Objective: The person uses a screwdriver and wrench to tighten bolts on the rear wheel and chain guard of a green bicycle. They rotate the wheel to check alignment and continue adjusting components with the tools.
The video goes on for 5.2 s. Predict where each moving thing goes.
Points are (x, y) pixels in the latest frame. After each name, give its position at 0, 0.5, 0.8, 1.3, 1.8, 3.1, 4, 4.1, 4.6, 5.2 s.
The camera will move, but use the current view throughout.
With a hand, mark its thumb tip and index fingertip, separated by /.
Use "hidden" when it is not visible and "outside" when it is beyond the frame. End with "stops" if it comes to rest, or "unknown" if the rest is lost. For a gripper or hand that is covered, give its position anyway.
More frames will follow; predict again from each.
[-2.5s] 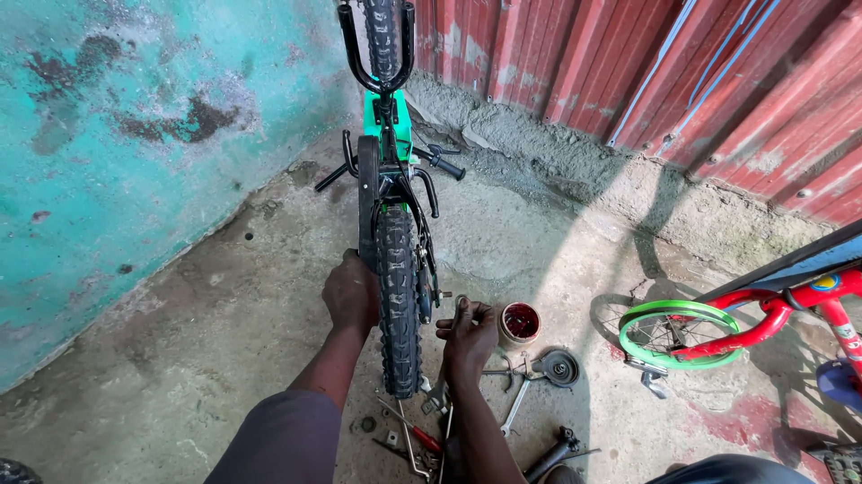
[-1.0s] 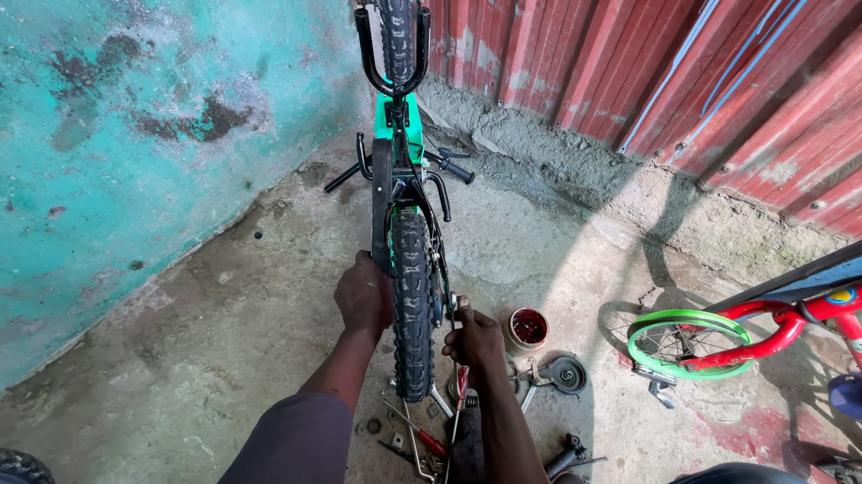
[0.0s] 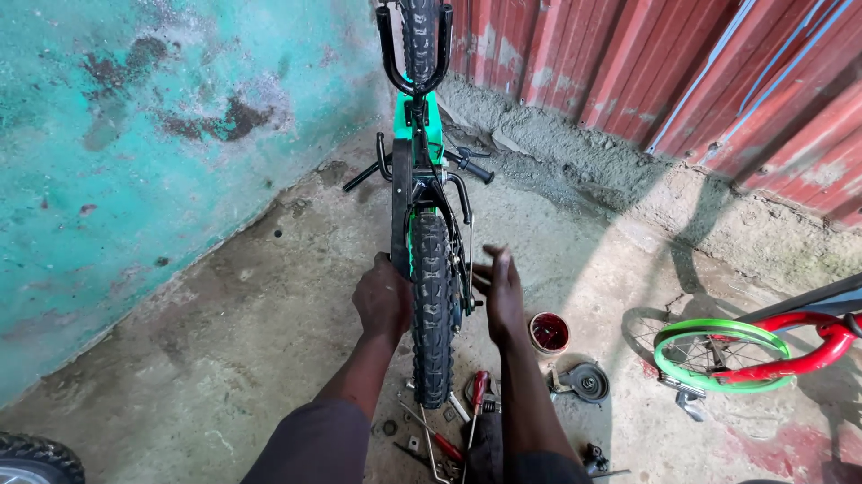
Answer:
silver combination wrench: (471, 262) (514, 352) (488, 372) (488, 366) (478, 261) (468, 336) (490, 250) (484, 244) (512, 335) (471, 265)
right hand: (511, 249)/(485, 249) (532, 278)/(483, 314) (484, 328)/(483, 330) (473, 336)/(468, 321) (485, 273)/(484, 256) (506, 307)/(463, 358) (483, 244)/(475, 256) (478, 243)/(470, 257) (549, 279)/(483, 305) (531, 248)/(475, 255)

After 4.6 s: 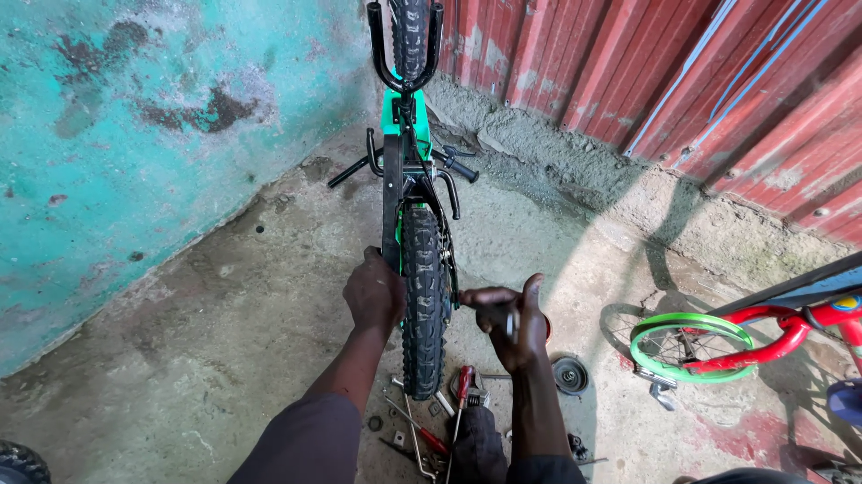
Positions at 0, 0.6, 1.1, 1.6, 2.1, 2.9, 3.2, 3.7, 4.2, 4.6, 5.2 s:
silver combination wrench: (508, 323) (469, 254) (489, 399) (496, 394) stops
right hand: (537, 273)/(473, 298) (519, 243)/(464, 250) (492, 296)/(456, 338) (461, 297)/(458, 301) (463, 299)/(462, 295) (462, 300)/(460, 294) (461, 290)/(457, 305) (461, 296)/(461, 291) (480, 286)/(483, 277) (583, 275)/(571, 271) (493, 280)/(481, 284)

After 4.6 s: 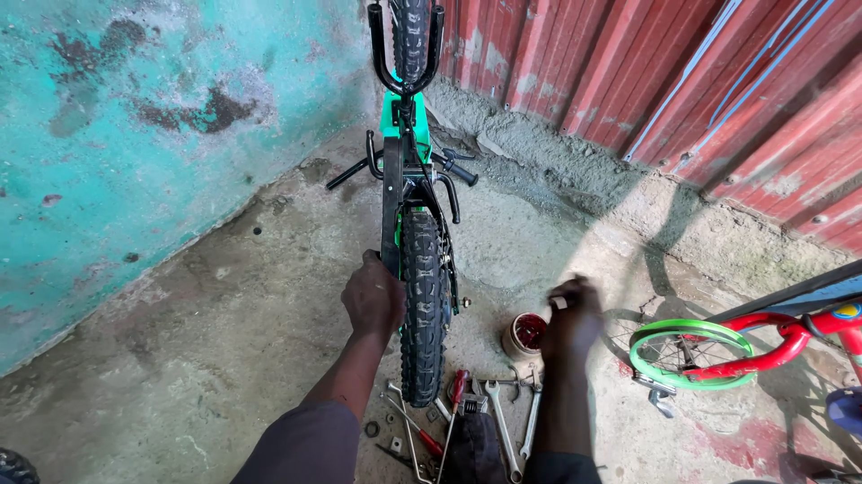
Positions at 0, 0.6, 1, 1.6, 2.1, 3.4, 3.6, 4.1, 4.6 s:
left hand: (391, 280)/(376, 266) (395, 283)/(381, 269) (394, 281)/(380, 267) (399, 280)/(379, 267) (398, 281)/(379, 269) (395, 281)/(379, 267) (393, 278)/(384, 269) (398, 284)/(381, 269) (356, 256)/(356, 259)
right hand: (583, 281)/(571, 277) (493, 285)/(480, 289) (473, 291)/(472, 293) (471, 299)/(473, 299) (467, 290)/(467, 303) (474, 316)/(461, 322) (442, 381)/(445, 378) (482, 313)/(464, 315) (426, 281)/(418, 284)

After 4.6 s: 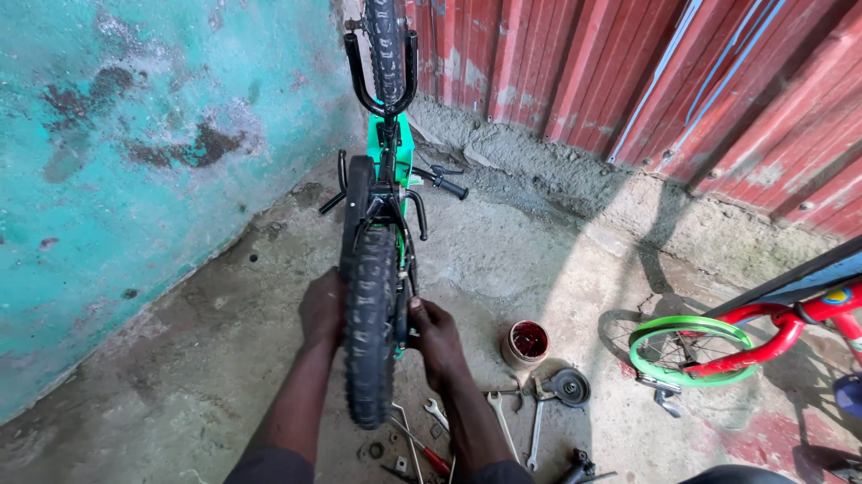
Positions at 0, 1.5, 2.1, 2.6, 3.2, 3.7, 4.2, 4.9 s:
green bicycle: (384, 202) (373, 203) (373, 198) (404, 212) (404, 220) (404, 217) (414, 217) (413, 211)
red-handled screwdriver: (457, 428) (457, 428) (457, 428) (457, 428) (457, 428) (457, 428) (457, 428) (482, 447)
left hand: (339, 278)/(341, 280) (306, 354)/(328, 356) (332, 367)/(344, 357) (418, 390)/(397, 383) (409, 371)/(388, 349) (399, 370)/(377, 347) (404, 397)/(413, 409) (483, 483)/(476, 463)
right hand: (407, 297)/(402, 300) outside/(371, 428) (293, 392)/(323, 358) (393, 357)/(414, 349) (392, 391)/(421, 366) (400, 400)/(425, 363) (486, 330)/(472, 353) (495, 447)/(496, 434)

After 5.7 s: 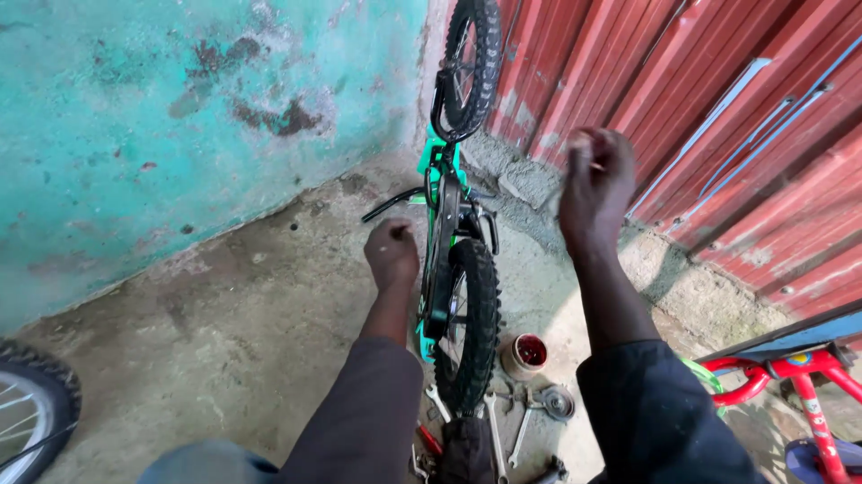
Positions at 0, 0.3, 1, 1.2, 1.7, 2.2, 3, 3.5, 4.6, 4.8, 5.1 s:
green bicycle: (454, 215) (459, 206) (451, 204) (449, 205) (447, 203) (444, 201) (439, 195) (438, 197) (412, 177) stops
red-handled screwdriver: (587, 159) (475, 111) (413, 121) (409, 123) (402, 123) (394, 126) (392, 127) (387, 132) (388, 127) (381, 120) (395, 133)
left hand: (407, 227)/(408, 228) (454, 225)/(445, 210) (453, 213)/(446, 207) (453, 215)/(446, 207) (451, 212)/(444, 206) (451, 216)/(446, 210) (451, 217)/(445, 209) (452, 217)/(445, 209) (453, 189)/(447, 187) (446, 191)/(441, 191) (441, 184)/(435, 175)
right hand: (591, 140)/(592, 143) (500, 107)/(505, 102) (458, 127)/(467, 113) (457, 128)/(465, 113) (453, 127)/(462, 111) (455, 126)/(454, 114) (418, 138)/(436, 105) (405, 137)/(406, 115) (422, 121)/(412, 142) (396, 129)/(400, 118) (399, 134)/(397, 122)

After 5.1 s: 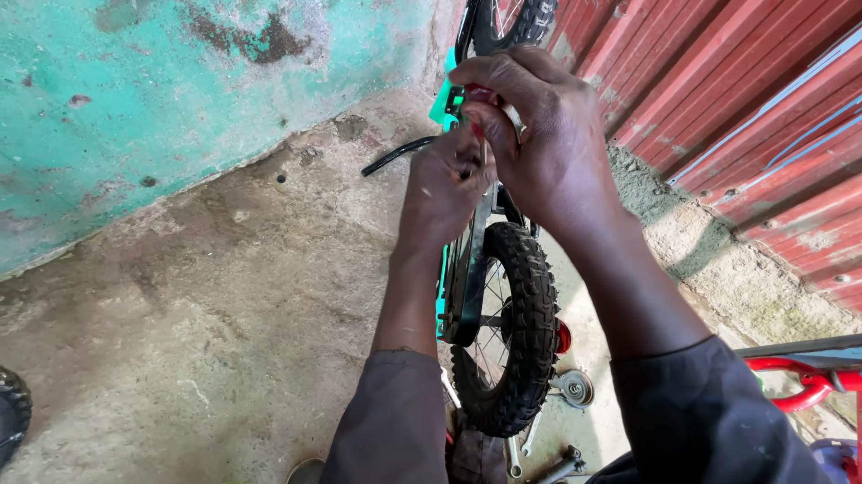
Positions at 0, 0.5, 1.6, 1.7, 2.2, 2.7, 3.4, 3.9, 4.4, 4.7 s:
red-handled screwdriver: (480, 114) (514, 120) (509, 99) (509, 100) (509, 99) (507, 100) (493, 107) (498, 132) (470, 120) (486, 127)
left hand: (492, 166)/(487, 153) (508, 126)/(507, 137) (513, 127)/(491, 140) (513, 129)/(491, 140) (511, 128)/(496, 137) (514, 134)/(494, 139) (501, 120)/(502, 128) (518, 125)/(501, 107) (496, 118)/(473, 127) (501, 139)/(495, 138)
right hand: (459, 101)/(453, 77) (464, 93)/(458, 74) (484, 101)/(484, 84) (484, 101)/(483, 83) (486, 99)/(479, 85) (486, 100)/(480, 84) (495, 101)/(459, 75) (484, 92)/(514, 98) (504, 123)/(506, 96) (453, 161)/(486, 100)

